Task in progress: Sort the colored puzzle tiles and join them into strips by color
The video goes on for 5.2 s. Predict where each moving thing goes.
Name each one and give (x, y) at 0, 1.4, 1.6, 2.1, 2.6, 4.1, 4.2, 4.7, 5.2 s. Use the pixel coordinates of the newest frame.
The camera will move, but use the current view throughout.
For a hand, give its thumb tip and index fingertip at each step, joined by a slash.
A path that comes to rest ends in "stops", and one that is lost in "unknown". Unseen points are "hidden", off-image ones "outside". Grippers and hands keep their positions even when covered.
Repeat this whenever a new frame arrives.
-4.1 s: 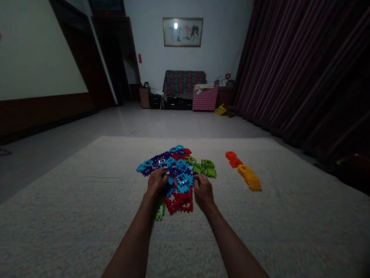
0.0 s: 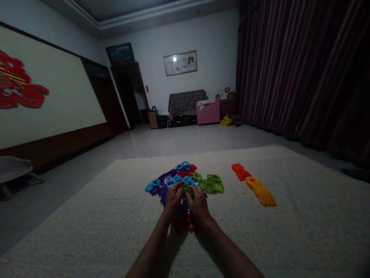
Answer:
left hand: (182, 187)/(184, 183) (190, 185)/(192, 185) (189, 185)/(190, 188) (193, 180)/(193, 172) (192, 179)/(194, 178) (189, 178)/(187, 177) (187, 177)/(186, 178) (198, 172)/(197, 176) (203, 171)/(202, 172)
right hand: (189, 193)/(187, 187) (208, 190)/(207, 182) (208, 191)/(207, 184) (209, 191)/(207, 183) (209, 191)/(207, 184) (209, 190)/(207, 184) (209, 190)/(207, 184) (209, 191)/(208, 183) (213, 186)/(212, 180)

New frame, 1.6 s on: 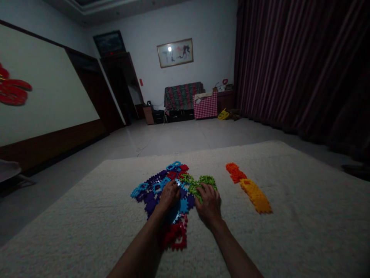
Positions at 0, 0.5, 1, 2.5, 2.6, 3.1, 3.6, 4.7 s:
left hand: (178, 189)/(180, 192) (183, 182)/(184, 173) (183, 181)/(185, 181) (179, 181)/(177, 180) (177, 180)/(177, 181) (189, 174)/(188, 177) (194, 173)/(193, 173) unknown
right hand: (198, 196)/(197, 189) (199, 196)/(197, 188) (199, 196)/(197, 188) (199, 195)/(197, 188) (199, 195)/(197, 188) (199, 196)/(198, 187) (204, 191)/(203, 183) (198, 194)/(197, 193)

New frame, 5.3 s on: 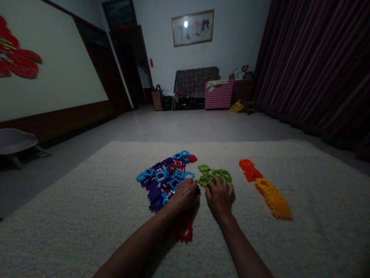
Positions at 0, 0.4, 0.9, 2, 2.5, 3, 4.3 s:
pile of blue, purple and red tiles: (167, 184) (166, 188) (166, 187) (164, 186) (161, 185) hidden (160, 187)
left hand: (197, 195)/(198, 184) (181, 179)/(183, 167) (201, 227)/(199, 218) (187, 181)/(190, 180) (177, 176)/(179, 175) unknown

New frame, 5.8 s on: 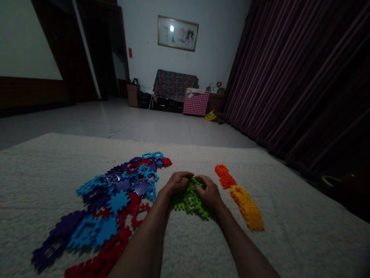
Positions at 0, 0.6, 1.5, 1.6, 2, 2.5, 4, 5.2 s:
left hand: (187, 180)/(194, 176) (185, 175)/(188, 170) stops
right hand: (198, 185)/(195, 179) (203, 179)/(204, 169) (205, 182)/(199, 178) (207, 178)/(201, 175) (206, 178)/(208, 172) (203, 179)/(204, 175) (195, 174)/(199, 172) (197, 179)/(195, 169)

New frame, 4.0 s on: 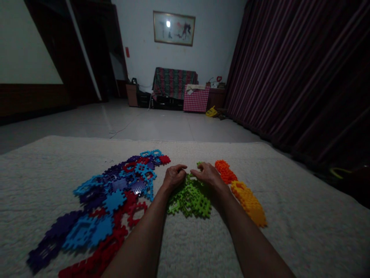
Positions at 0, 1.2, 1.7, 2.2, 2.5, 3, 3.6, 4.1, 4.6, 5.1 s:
green open-frame puzzle tile: (200, 167) (196, 170) (197, 174) (196, 172) (196, 171) (201, 164) stops
right hand: (194, 171)/(198, 169) (195, 175)/(193, 165) (199, 177)/(196, 168) unknown

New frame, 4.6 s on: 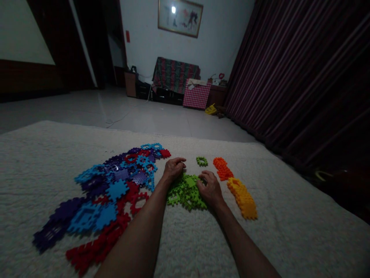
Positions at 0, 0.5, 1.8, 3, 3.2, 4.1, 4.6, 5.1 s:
green patterned puzzle tile: (197, 181) (196, 181) (202, 176) (203, 159) stops
solid green gear tile: hidden hidden hidden (191, 186) (191, 186) (191, 186) (191, 186) (197, 176)
right hand: (199, 181)/(197, 178) (196, 182)/(196, 177) (197, 177)/(208, 168) (201, 161)/(206, 155) (201, 160)/(206, 154) (202, 161)/(201, 158) (191, 188)/(192, 178) (204, 171)/(202, 179)

